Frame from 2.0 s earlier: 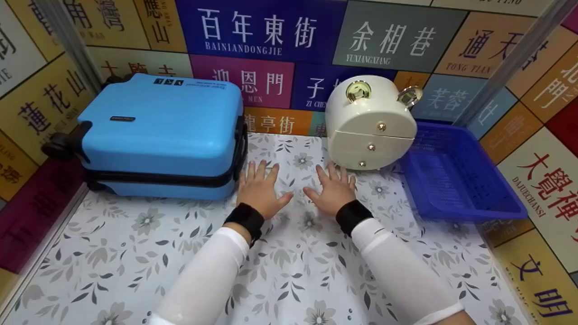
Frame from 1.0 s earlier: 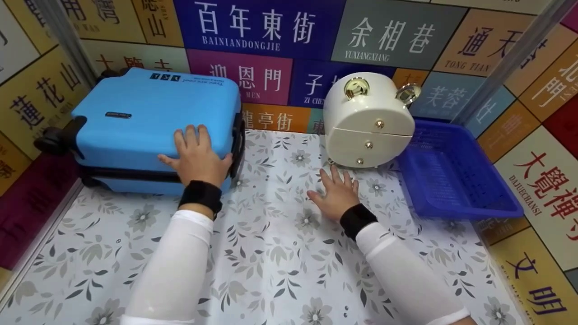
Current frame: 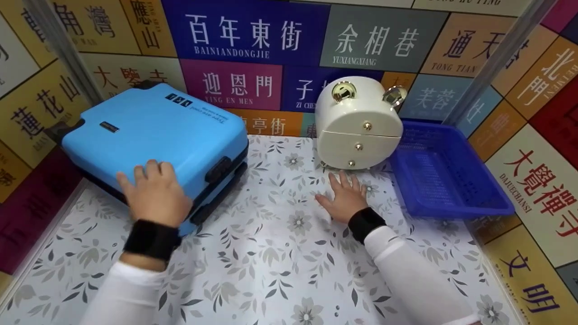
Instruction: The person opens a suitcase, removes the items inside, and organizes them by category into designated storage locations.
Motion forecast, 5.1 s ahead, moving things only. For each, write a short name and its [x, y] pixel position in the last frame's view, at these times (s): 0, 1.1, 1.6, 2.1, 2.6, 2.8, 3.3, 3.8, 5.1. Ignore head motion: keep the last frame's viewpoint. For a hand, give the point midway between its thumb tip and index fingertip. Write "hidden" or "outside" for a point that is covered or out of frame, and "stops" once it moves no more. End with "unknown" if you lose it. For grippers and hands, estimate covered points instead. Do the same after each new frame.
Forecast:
blue suitcase: [158, 152] [172, 157] [180, 160] [187, 161] [191, 161] [192, 162] [198, 158] [203, 158] [212, 157]
left hand: [191, 174] [226, 173] [226, 184] [228, 189] [228, 192] [227, 192] [243, 182] [253, 172] [233, 185]
right hand: [329, 181] [324, 181] [323, 179] [292, 173] [273, 178] [277, 179] [288, 173] [294, 171] [304, 166]

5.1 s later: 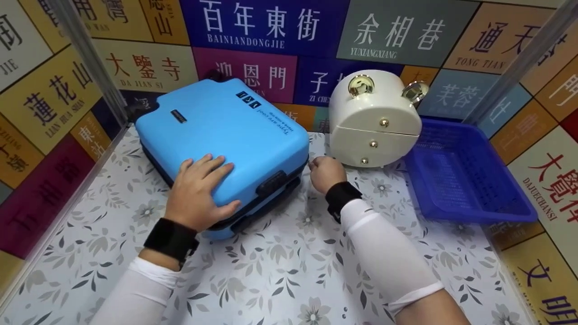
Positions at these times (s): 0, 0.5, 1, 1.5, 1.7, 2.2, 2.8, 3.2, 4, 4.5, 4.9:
blue suitcase: [223, 150] [222, 151] [226, 150] [230, 149] [231, 149] [235, 148] [241, 146] [243, 146] [244, 146] stops
left hand: [243, 179] [243, 178] [253, 176] [269, 171] [274, 174] [266, 179] [285, 173] [282, 167] [250, 157] [254, 159] [216, 150]
right hand: [316, 162] [312, 169] [308, 172] [310, 170] [312, 168] [317, 168] [320, 164] [322, 165] [323, 166] stops

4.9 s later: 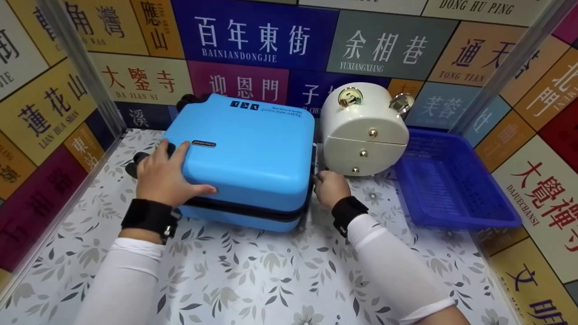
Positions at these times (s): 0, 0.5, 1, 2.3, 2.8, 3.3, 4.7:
left hand: [210, 160] [210, 160] [215, 161] [216, 165] [222, 165] [226, 167] [234, 171]

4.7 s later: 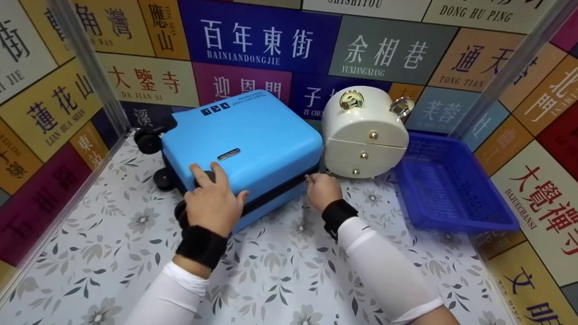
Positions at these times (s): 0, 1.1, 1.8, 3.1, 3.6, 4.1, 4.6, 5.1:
left hand: [236, 171] [239, 173] [237, 178] [242, 174] [246, 176] [251, 176] [256, 175] [263, 174]

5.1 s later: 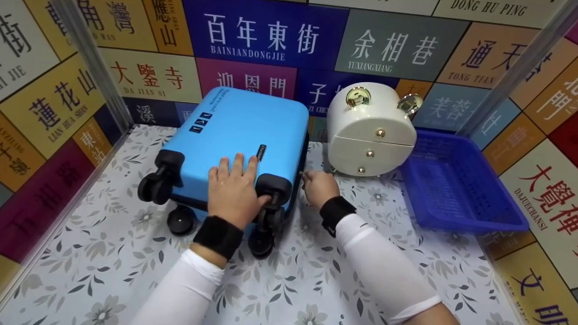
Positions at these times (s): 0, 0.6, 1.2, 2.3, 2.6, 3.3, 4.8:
left hand: [268, 172] [246, 172] [251, 172] [244, 169] [229, 168] [236, 169] [247, 169]
right hand: [307, 174] [309, 175] [309, 175] [313, 175] [313, 175] [316, 178] [331, 193]

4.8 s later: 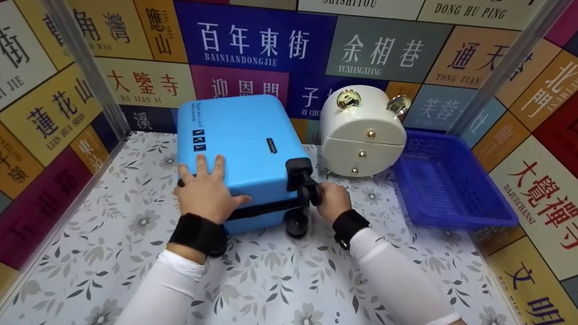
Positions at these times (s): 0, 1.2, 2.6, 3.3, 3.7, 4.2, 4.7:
blue suitcase: [239, 159] [236, 158] [236, 158] [236, 157] [233, 157] [232, 157] [227, 158]
left hand: [241, 171] [241, 172] [252, 174] stops
right hand: [325, 193] [323, 191] [319, 190] [323, 182] [321, 180] [315, 183] [309, 179]

